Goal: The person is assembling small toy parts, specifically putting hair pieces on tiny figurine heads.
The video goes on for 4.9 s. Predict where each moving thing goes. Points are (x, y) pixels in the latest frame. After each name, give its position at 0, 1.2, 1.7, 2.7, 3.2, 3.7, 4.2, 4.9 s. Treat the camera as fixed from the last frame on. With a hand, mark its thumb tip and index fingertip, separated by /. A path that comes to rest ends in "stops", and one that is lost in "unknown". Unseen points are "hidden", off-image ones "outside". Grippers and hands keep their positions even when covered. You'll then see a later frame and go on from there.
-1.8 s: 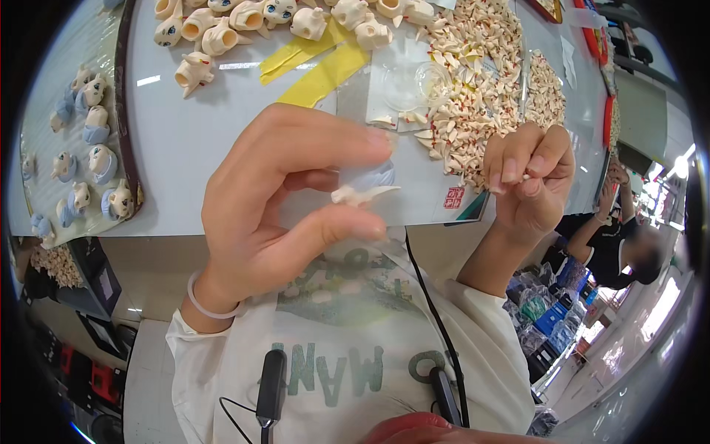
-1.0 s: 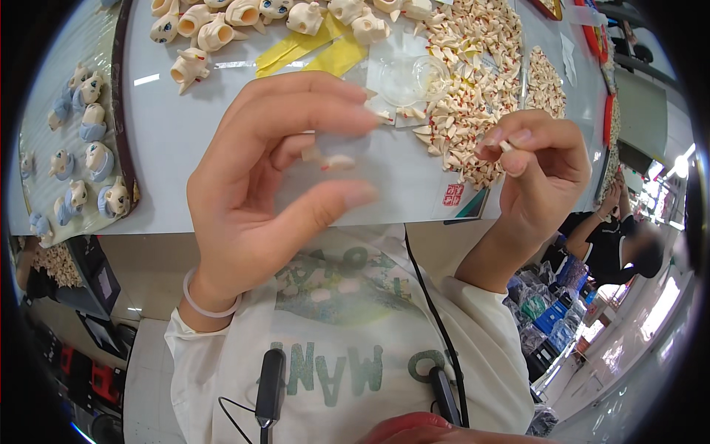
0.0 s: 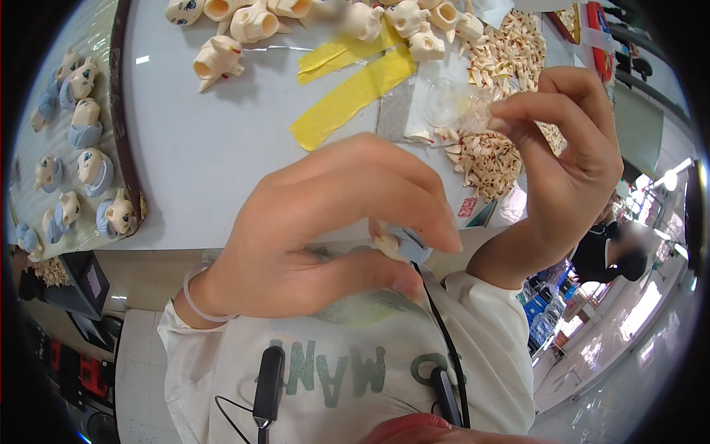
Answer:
blue-haired figurine head: (399, 242) (412, 224) (412, 242) (418, 227) (418, 217) (430, 201) (419, 202) hidden
small pointed cream ear piece: (489, 120) (433, 230) (438, 244) (433, 242) (429, 230) (429, 232) (429, 234) hidden
left hand: (408, 289)/(427, 243) (413, 303)/(390, 164) (402, 280)/(397, 213) (417, 274)/(408, 189) (417, 268)/(403, 182) (427, 238)/(419, 150) (407, 245)/(414, 135) unknown
right hand: (505, 132)/(515, 107) (413, 238)/(461, 224) (413, 246)/(458, 253) (432, 228)/(460, 232) (427, 226)/(455, 221) (389, 226)/(424, 224) (396, 229)/(452, 207) (386, 230)/(390, 232)

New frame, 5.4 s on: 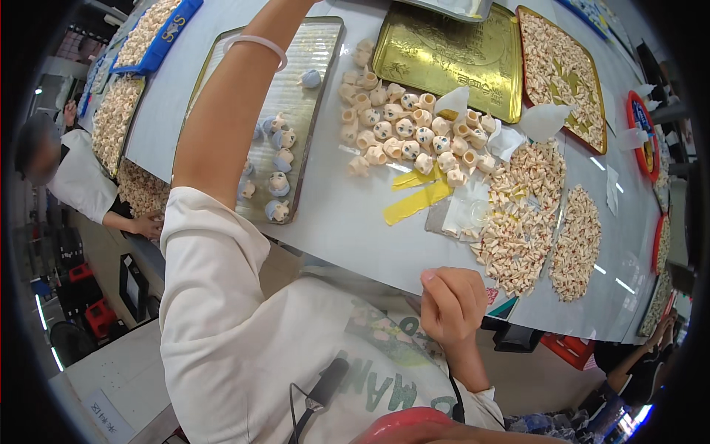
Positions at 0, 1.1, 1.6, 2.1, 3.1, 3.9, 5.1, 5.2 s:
blue-haired figurine head: (309, 79) (311, 174) (438, 265) stops
translucent white glue bottle: (544, 122) hidden hidden hidden hidden hidden (546, 212) (541, 215)
left hand: outside (305, 197)/(308, 159) (435, 281)/(448, 257) (433, 286)/(448, 266) (434, 285)/(450, 266) (433, 284)/(448, 265) (431, 290)/(446, 264) (433, 290)/(447, 265)
right hand: (436, 284)/(430, 275) (584, 253)/(594, 239) (580, 246)/(583, 239) (596, 251)/(599, 255) (593, 249)/(598, 246) (547, 120)/(550, 110) (565, 211)/(571, 184) (559, 215)/(571, 183)

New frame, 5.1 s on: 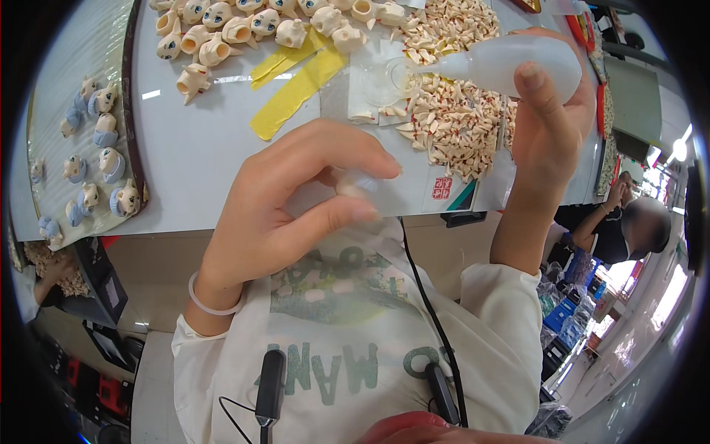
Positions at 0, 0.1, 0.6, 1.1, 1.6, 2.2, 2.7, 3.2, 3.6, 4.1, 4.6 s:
translucent white glue bottle: (513, 67) (513, 68) (511, 72) (514, 74) (513, 11) outside outside outside outside hidden hidden
small pointed cream ear piece: hidden hidden hidden hidden hidden hidden hidden hidden hidden (548, 120) (532, 112)
left hand: (365, 216)/(374, 171) (367, 216)/(376, 171) (369, 214)/(380, 175) (371, 218)/(380, 176) (368, 206)/(384, 174) (360, 210)/(372, 172) (359, 209)/(369, 170) (359, 202)/(363, 159) (358, 197)/(364, 155) (361, 204)/(368, 165) (364, 213)/(372, 173)
right hand: (534, 66)/(524, 35) (533, 70)/(530, 32) (524, 70)/(537, 36) (531, 67)/(529, 41) (532, 6)/outside outside (541, 25)/(548, 7) (537, 144)/(540, 126) (538, 127)/(540, 120) (552, 131)/(553, 122) (537, 131)/(539, 116)

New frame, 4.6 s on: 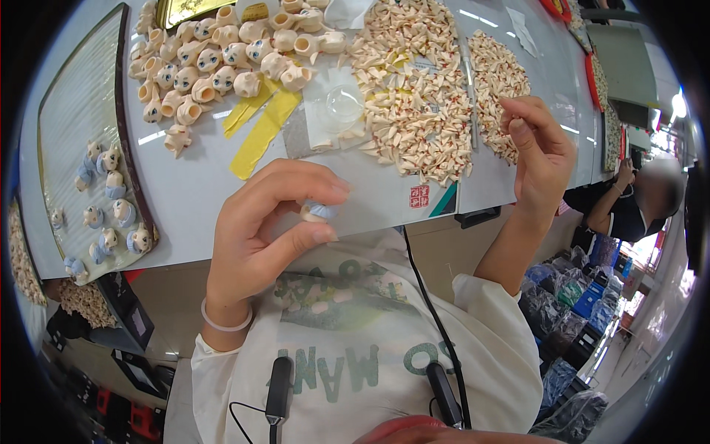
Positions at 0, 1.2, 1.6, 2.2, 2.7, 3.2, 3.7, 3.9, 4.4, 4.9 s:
blue-haired figurine head: (318, 212) (326, 219) (300, 192) (268, 191) (275, 182) (299, 197) (319, 211) (320, 221) (294, 183) (285, 181)
small pointed cream ear piece: (501, 102) (370, 92) (366, 103) (354, 207) (381, 188) (333, 217) (328, 219) (329, 225) hidden hidden
left hand: (332, 234)/(333, 197) (335, 252)/(332, 198) (319, 238)/(300, 168) (253, 218)/(276, 146) (279, 206)/(288, 140) (322, 245)/(297, 164) (333, 233)/(310, 180) (334, 229)/(317, 184) (318, 217)/(284, 153) (314, 210)/(271, 145)
right hand: (509, 121)/(509, 105) (383, 96)/(383, 76) (380, 97)/(380, 80) (352, 194)/(369, 188) (375, 196)/(401, 170) (324, 219)/(351, 198) (334, 200)/(340, 205) (336, 208)/(340, 209) (469, 141)/(467, 116) (440, 126)/(441, 114)

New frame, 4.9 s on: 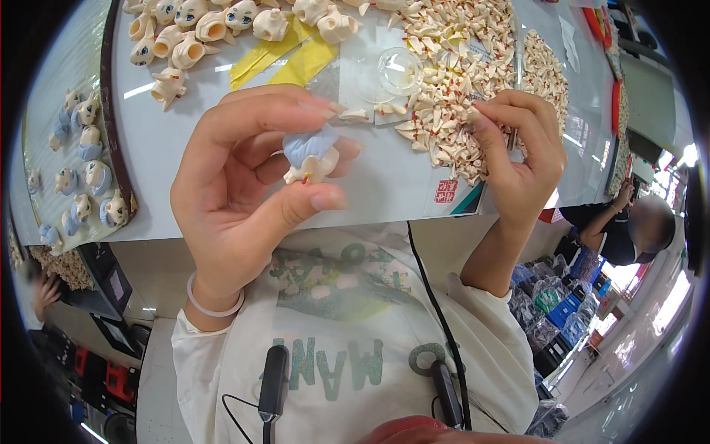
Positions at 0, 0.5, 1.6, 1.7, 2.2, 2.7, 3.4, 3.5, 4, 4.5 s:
blue-haired figurine head: (311, 154) (312, 157) (314, 179) (327, 184) (325, 174) (313, 190) (329, 213) (321, 187) (227, 202) hidden
small pointed cream ear piece: (473, 114) (517, 125) (470, 85) (453, 75) (434, 83) (358, 202) (365, 207) (361, 184) hidden hidden
left hand: (345, 198)/(297, 103) (348, 205)/(301, 100) (338, 260)/(316, 144) (345, 262)/(329, 156) (345, 251)/(325, 140) (324, 275)/(315, 151) (344, 265)/(329, 182) (335, 254)/(323, 157) (255, 238)/(245, 177) unknown
right hand: (483, 118)/(489, 107) (516, 129)/(534, 130) (471, 85)/(481, 61) (462, 82)/(470, 58) (446, 83)/(455, 62) (341, 224)/(392, 190) (344, 207)/(383, 200) (343, 194)/(369, 183) (356, 240)/(336, 230) (319, 240)/(308, 236)

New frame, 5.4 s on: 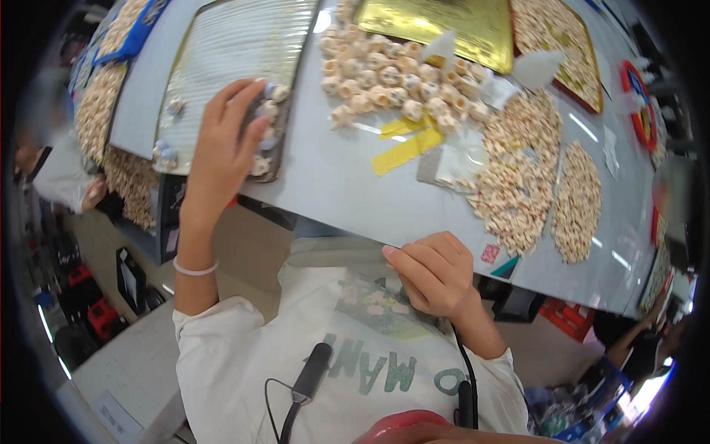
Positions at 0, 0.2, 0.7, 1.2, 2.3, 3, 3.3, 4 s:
blue-haired figurine head: hidden hidden (211, 120) (384, 197) (433, 206) (432, 221) (433, 221) (425, 217)
small pointed cream ear piece: hidden hidden hidden hidden (576, 222) (484, 159) (481, 160) (434, 216)
left hand: (261, 121)/(261, 87) (233, 116)/(237, 90) (208, 116)/(215, 101) (398, 213)/(398, 179) (417, 245)/(422, 206) (421, 242)/(432, 195) (421, 242)/(435, 197) (424, 234)/(428, 189)
right hand: (407, 260)/(398, 248) (461, 260)/(458, 248) (583, 223)/(586, 214) (592, 225)/(596, 223) (571, 230)/(584, 215) (493, 164)/(498, 151) (488, 165)/(493, 151) (425, 219)/(452, 215)

